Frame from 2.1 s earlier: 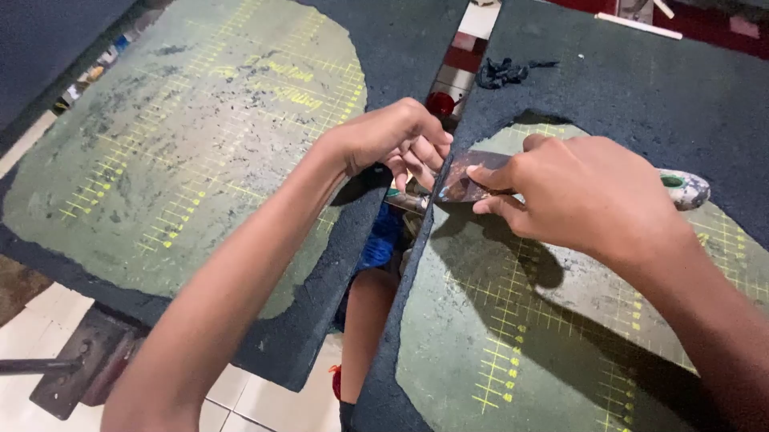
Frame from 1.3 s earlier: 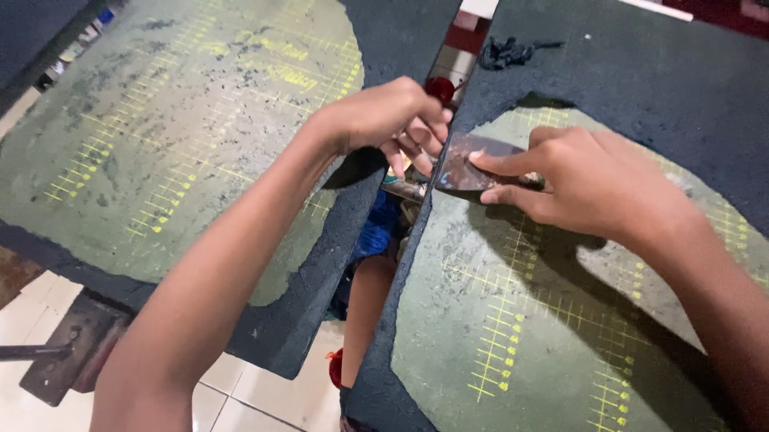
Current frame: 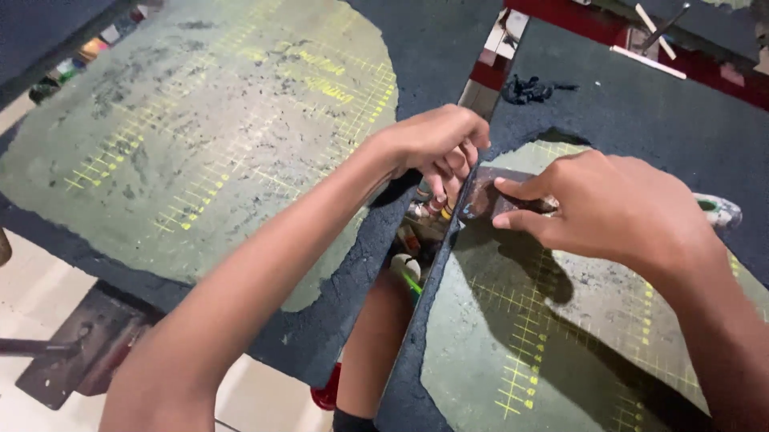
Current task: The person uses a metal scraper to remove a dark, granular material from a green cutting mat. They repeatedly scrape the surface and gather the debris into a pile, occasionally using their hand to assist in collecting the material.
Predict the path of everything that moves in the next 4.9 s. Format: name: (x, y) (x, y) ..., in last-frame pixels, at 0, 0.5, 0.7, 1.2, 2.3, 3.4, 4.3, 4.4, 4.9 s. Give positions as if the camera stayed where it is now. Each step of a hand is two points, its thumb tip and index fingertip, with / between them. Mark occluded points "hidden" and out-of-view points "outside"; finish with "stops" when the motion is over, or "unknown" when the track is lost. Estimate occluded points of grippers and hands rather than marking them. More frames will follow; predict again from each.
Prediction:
metal scraper with paint-speckled handle: (559, 202) (559, 202) (559, 204) (556, 199) outside outside outside outside outside
left hand: (482, 146)/(468, 155) (491, 135)/(475, 165) (492, 135)/(478, 168) (470, 137)/(472, 171) (478, 177)/(455, 181) (479, 143)/(462, 160) (570, 76)/(556, 76) (551, 60)/(578, 21) (563, 98)/(541, 86)
right hand: (502, 222)/(502, 191) (500, 218)/(503, 192) (500, 219)/(502, 193) (502, 221)/(501, 194) (752, 156)/(743, 88) outside outside outside outside

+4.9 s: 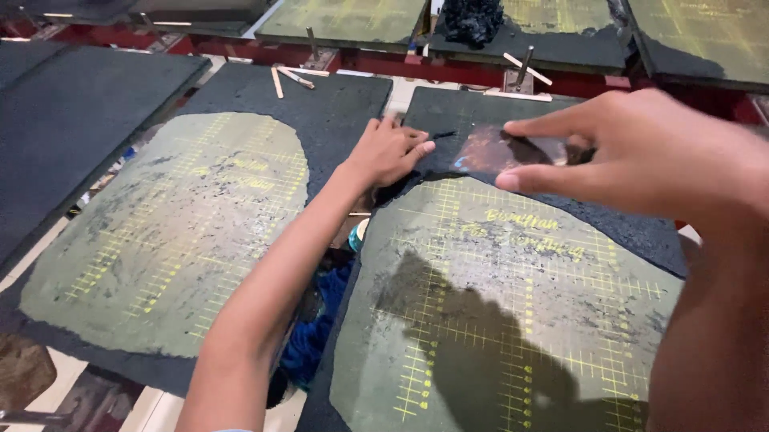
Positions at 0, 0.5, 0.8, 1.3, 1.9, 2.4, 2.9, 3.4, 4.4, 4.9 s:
metal scraper with paint-speckled handle: (559, 151) (454, 212) (434, 215) (454, 213) (423, 195) (425, 191) (423, 205) (432, 210) (437, 219) (427, 215)
left hand: (432, 146)/(426, 137) (398, 186)/(391, 173) (370, 167)/(380, 158) (366, 189)/(371, 185) (364, 206)/(366, 219) (362, 202)/(371, 196) (356, 205)/(371, 211) (352, 207)/(368, 208) (358, 212)/(372, 204) (365, 212)/(370, 211)
right hand: (498, 188)/(505, 128) (425, 226)/(438, 212) (412, 221)/(428, 209) (421, 229)/(429, 205) (392, 208)/(422, 206) (399, 208)/(413, 194) (396, 227)/(411, 210) (401, 227)/(407, 208) (403, 234)/(409, 215) (397, 220)/(408, 203)

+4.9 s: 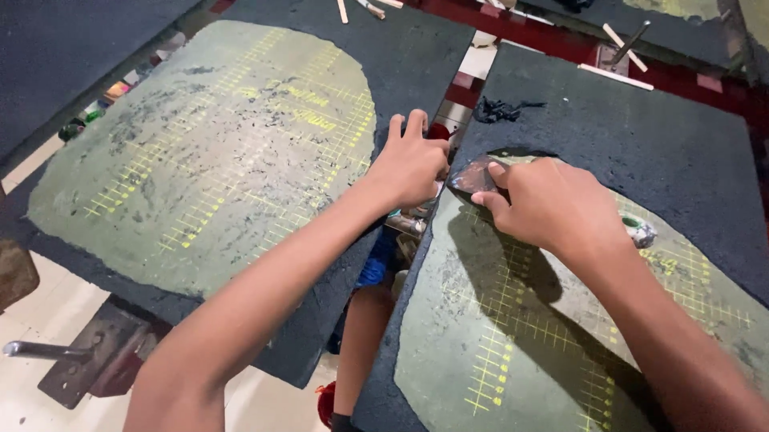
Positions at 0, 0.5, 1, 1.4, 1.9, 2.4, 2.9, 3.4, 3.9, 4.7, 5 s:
metal scraper with paint-speckled handle: (523, 196) (520, 189) (524, 193) (561, 220) (520, 207) (522, 204) (514, 214) (538, 197) (524, 212) (525, 209) (531, 207)
left hand: (431, 177)/(435, 177) (428, 174)/(435, 176) (426, 170)/(429, 177) (420, 170)/(440, 178) (430, 171)/(443, 185) (431, 172)/(441, 185) (430, 164)/(433, 182) (416, 108)/(411, 116) (425, 127)/(400, 139) (424, 139)/(403, 152) (425, 137)/(403, 152)
right hand: (489, 195)/(495, 177) (489, 198)/(493, 175) (490, 211)/(489, 170) (563, 235)/(522, 191) (552, 210)/(472, 179) (551, 207)/(471, 177) (525, 206)/(466, 170) (477, 203)/(491, 152) (471, 187)/(511, 226) (464, 185)/(504, 212) (471, 183)/(518, 215)

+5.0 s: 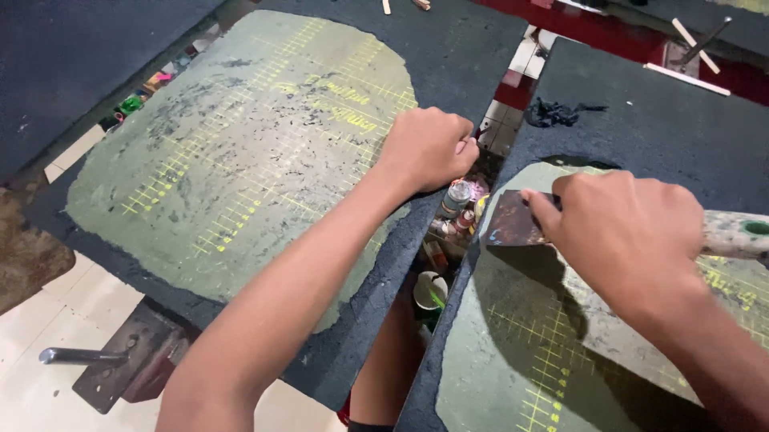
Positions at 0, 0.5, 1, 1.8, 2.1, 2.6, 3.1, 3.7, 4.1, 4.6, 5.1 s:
metal scraper with paint-speckled handle: (595, 226) (595, 221) (591, 229) (579, 254) (578, 254) (579, 237) (583, 260) (579, 261) (591, 263) (595, 256) (580, 274)
right hand: (526, 195)/(577, 233) (523, 187)/(566, 226) (524, 189)/(566, 229) (517, 256)/(524, 206) (508, 254)/(524, 205) (505, 230)/(525, 179) (507, 254)/(525, 206) (511, 250)/(532, 199) (512, 259)/(532, 203) (525, 259)/(532, 213) (511, 299)/(511, 241)

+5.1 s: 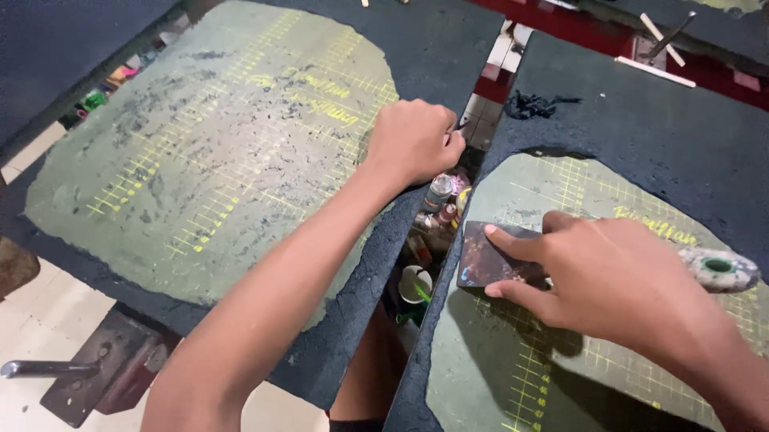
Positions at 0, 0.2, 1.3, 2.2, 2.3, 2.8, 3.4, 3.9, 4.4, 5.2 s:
metal scraper with paint-speckled handle: (559, 262) (560, 261) (553, 262) (571, 256) (569, 261) (556, 270) (569, 298) (553, 302) (555, 300) (519, 279)
right hand: (493, 289)/(492, 232) (491, 288)/(491, 233) (493, 288)/(491, 239) (512, 284)/(500, 230) (510, 285)/(500, 235) (490, 289)/(487, 235) (490, 318)/(486, 254) (482, 319)/(478, 255) (481, 317)/(477, 255) (461, 289)/(448, 234)

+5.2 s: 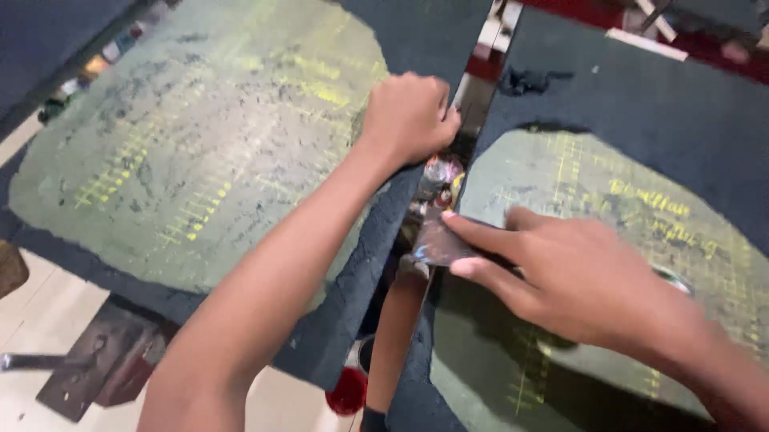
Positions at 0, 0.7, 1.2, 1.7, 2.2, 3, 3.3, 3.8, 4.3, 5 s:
metal scraper with paint-speckled handle: (517, 253) (566, 338) (553, 328) (549, 328) (567, 357) (559, 356) (575, 358) (557, 337) (556, 343) (549, 282)
right hand: (459, 265)/(444, 213) (558, 398)/(506, 313) (555, 427)/(498, 315) (541, 403)/(483, 313) (548, 412)/(497, 339) (561, 416)/(489, 359) (574, 423)/(512, 401) (553, 415)/(491, 339) (544, 409)/(490, 321) (535, 322)/(494, 271)

